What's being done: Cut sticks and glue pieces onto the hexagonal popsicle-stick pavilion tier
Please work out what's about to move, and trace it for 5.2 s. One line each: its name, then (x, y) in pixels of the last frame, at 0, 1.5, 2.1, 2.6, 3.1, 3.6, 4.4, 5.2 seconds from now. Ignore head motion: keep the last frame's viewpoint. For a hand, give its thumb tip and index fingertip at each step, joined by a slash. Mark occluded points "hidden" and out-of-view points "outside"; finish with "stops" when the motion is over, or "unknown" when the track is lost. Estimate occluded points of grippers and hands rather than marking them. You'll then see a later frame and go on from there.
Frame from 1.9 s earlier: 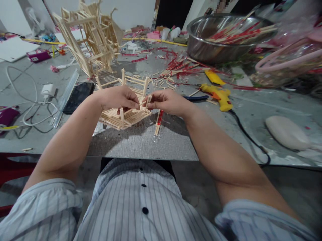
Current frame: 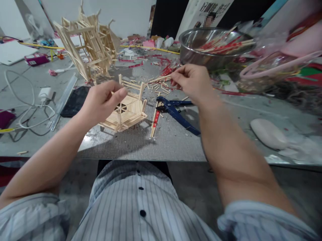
long wooden chopstick: (154, 125) (154, 125) (152, 123) (186, 86) (168, 91) (165, 92) (162, 94) (158, 95)
left hand: (128, 90)/(122, 99) (131, 126)/(134, 127) (144, 136)/(143, 134) (142, 131)/(140, 131) unknown
right hand: (169, 75)/(171, 78) (158, 115)/(151, 119) (154, 112)/(154, 115) (176, 87)/(177, 89) (167, 83)/(168, 89) (163, 88)/(165, 90) (156, 97)/(157, 96) (150, 103)/(150, 101)

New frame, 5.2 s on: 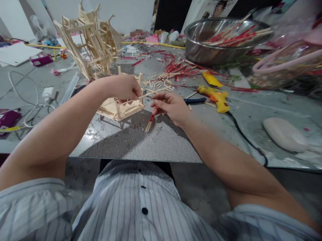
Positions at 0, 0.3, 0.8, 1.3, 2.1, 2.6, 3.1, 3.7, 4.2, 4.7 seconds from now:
blue pipe cutter: (194, 101) (194, 101) (194, 101) (194, 101) (194, 101) (194, 101) (180, 99) (218, 66) (207, 70) (202, 75)
long wooden chopstick: (156, 94) (152, 93) (147, 93) (147, 93) (166, 92) (177, 92) (174, 85) (175, 85) (172, 84) (180, 86)
left hand: (134, 99)/(135, 103) (134, 99)/(135, 104) (132, 101)/(132, 105) (130, 102)/(132, 103) (146, 100)/(144, 106) (152, 108)/(148, 116) (156, 103)/(150, 111) (157, 104)/(152, 110) (157, 103)/(151, 109) (160, 105)/(155, 111)
right hand: (151, 101)/(151, 100) (146, 98)/(140, 94) (142, 97)/(137, 98) (142, 97)/(137, 98) (153, 98)/(148, 100) (190, 82)/(192, 87) (177, 107)/(183, 108) (208, 83)/(200, 94) (190, 83)/(188, 92) (176, 95)/(177, 93)

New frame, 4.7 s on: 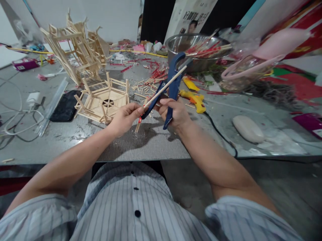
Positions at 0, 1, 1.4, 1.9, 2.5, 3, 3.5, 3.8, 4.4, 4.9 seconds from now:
blue pipe cutter: (172, 84) (146, 106) stops
long wooden chopstick: (161, 92) (157, 85) (159, 85) (158, 84) (157, 84) (156, 84) (159, 86) (161, 86) (159, 87) (158, 87)
left hand: (146, 108)/(142, 114) (135, 104)/(131, 112) (134, 106)/(130, 112) (138, 105)/(132, 112) (137, 107)/(135, 110) (137, 105)/(136, 111) (143, 106)/(137, 113) (144, 107)/(135, 114) (144, 108)/(138, 113) (144, 108)/(135, 113)
right hand: (159, 100)/(160, 98) (150, 118)/(144, 102) (150, 117)/(144, 103) (150, 118)/(145, 105) (149, 118)/(145, 109) (149, 117)/(145, 106) (149, 118)/(143, 104) (149, 118)/(144, 104) (149, 119)/(145, 108) (150, 117)/(143, 103)

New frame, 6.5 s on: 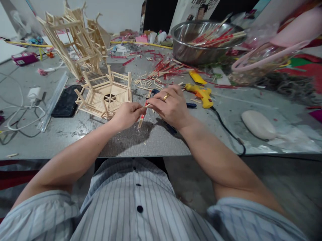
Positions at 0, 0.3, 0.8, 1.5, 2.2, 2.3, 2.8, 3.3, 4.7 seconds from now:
long wooden chopstick: (161, 98) (162, 98) (166, 101) (175, 97) hidden hidden hidden hidden hidden
short cut wooden stick: hidden hidden hidden (135, 98) (138, 96) (137, 96) (134, 92) (125, 99) (121, 103)
left hand: (145, 110)/(142, 118) (146, 107)/(144, 116) (150, 112)/(145, 118) (138, 102)/(137, 108) (143, 96)/(137, 101) (139, 93)/(134, 95) (123, 94)/(122, 95) (114, 105)/(116, 105) (109, 102)/(111, 103)
right hand: (147, 105)/(145, 105) (147, 105)/(149, 106) (149, 108)/(148, 112) (160, 96)/(156, 99) (159, 95)/(155, 87) (152, 98)/(149, 96) (139, 93)/(141, 96) (129, 98)/(131, 97) (124, 104)/(126, 101)

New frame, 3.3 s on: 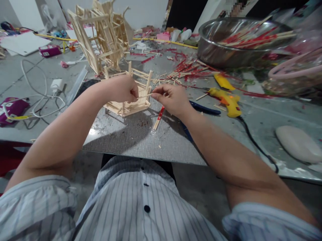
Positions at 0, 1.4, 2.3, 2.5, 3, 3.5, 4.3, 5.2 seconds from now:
blue pipe cutter: (194, 110) (194, 110) (194, 110) (194, 110) (194, 110) (183, 108) (200, 77) (223, 70)
short cut wooden stick: (144, 96) (140, 100) (144, 98) (145, 98) (158, 90) (159, 101) (162, 94) (162, 105)
left hand: (132, 101)/(134, 102) (127, 97)/(129, 99) (136, 100)/(141, 100) (139, 99)/(146, 100) (162, 87)/(159, 91) (163, 98)/(165, 98) (166, 95)/(165, 101) (168, 112)/(157, 115)
right hand: (149, 95)/(150, 95) (143, 101)/(145, 98) (144, 101)/(144, 98) (154, 98)/(151, 90) (168, 105)/(168, 110) (177, 115)/(193, 119) (207, 87)/(195, 94) (204, 99)/(175, 90)

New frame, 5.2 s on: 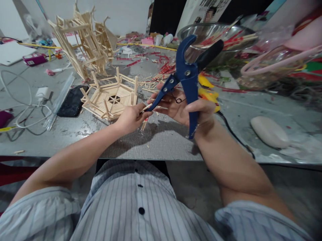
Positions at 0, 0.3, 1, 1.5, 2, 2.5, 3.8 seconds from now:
blue pipe cutter: (187, 75) (181, 78) (156, 100) (156, 100) (155, 101) (154, 101) (163, 95)
short cut wooden stick: (146, 108) (146, 99) (141, 97) (142, 97) (141, 97) (140, 96) (130, 90)
left hand: (152, 113)/(143, 117) (147, 101)/(145, 103) (144, 103)/(149, 102) (143, 104)/(150, 101) (144, 103)/(147, 105) (143, 100)/(146, 103) (128, 96)/(124, 97)
right hand: (178, 101)/(155, 93) (170, 104)/(169, 83) (161, 114)/(155, 94) (161, 114)/(154, 96) (159, 113)/(154, 100) (157, 113)/(154, 105) (157, 107)/(170, 98)

